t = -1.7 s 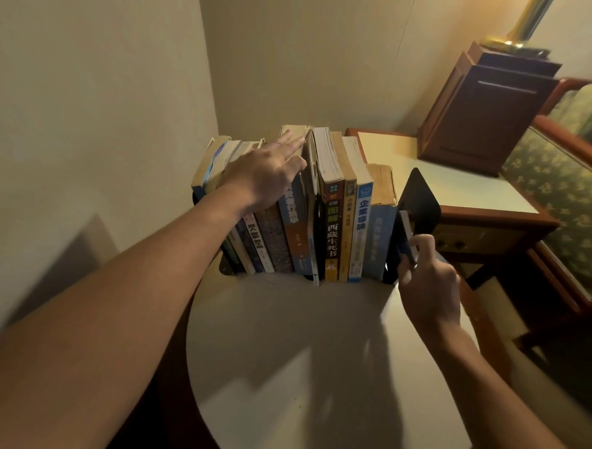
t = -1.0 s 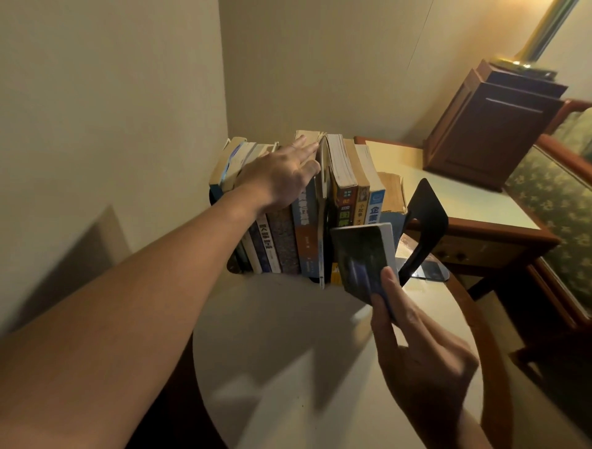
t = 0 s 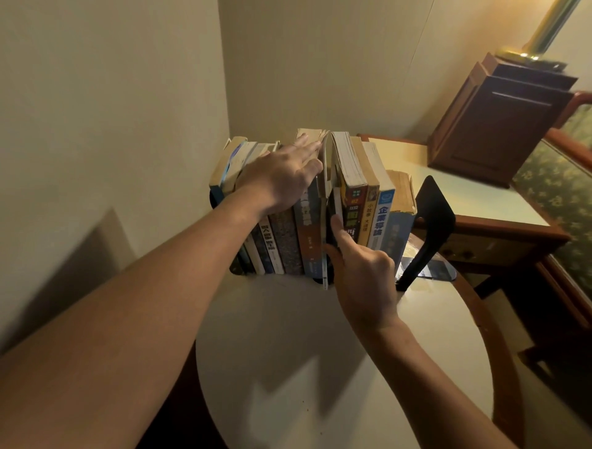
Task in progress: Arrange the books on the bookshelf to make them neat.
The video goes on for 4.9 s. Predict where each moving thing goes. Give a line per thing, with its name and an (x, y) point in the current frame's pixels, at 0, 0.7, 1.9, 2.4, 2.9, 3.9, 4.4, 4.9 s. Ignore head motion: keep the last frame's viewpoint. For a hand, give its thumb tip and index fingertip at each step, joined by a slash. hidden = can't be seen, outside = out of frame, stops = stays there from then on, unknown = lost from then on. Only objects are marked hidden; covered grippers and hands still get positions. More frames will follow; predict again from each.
left hand: (318, 156)/(321, 138) (328, 159)/(331, 138) (342, 162)/(346, 140) stops
right hand: (331, 250)/(341, 215) (343, 244)/(337, 236) (348, 250)/(380, 248) unknown

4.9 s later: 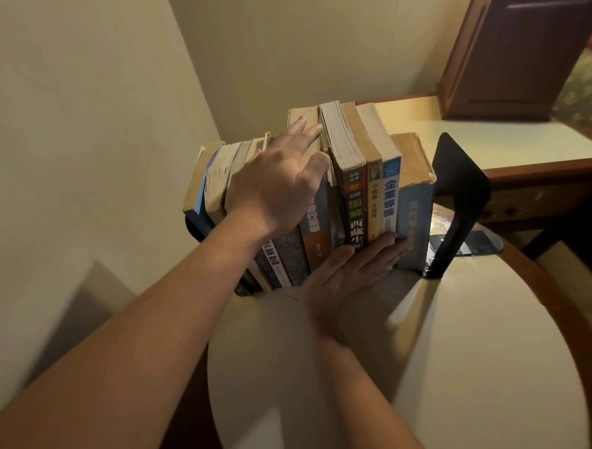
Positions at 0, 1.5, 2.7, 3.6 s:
left hand: (322, 148)/(324, 118) (278, 202)/(215, 216) (278, 203)/(211, 220) (270, 207)/(207, 224)
right hand: (356, 242)/(389, 234) (194, 180)/(212, 143) (187, 171)/(209, 140) (221, 179)/(234, 143)

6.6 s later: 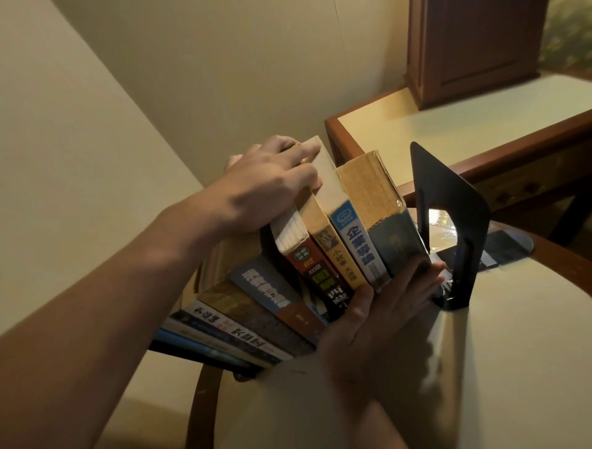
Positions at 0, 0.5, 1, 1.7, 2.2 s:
left hand: (315, 165)/(320, 137) (348, 157)/(328, 129) (348, 172)/(341, 150) (351, 165)/(341, 148) (235, 210)/(227, 174)

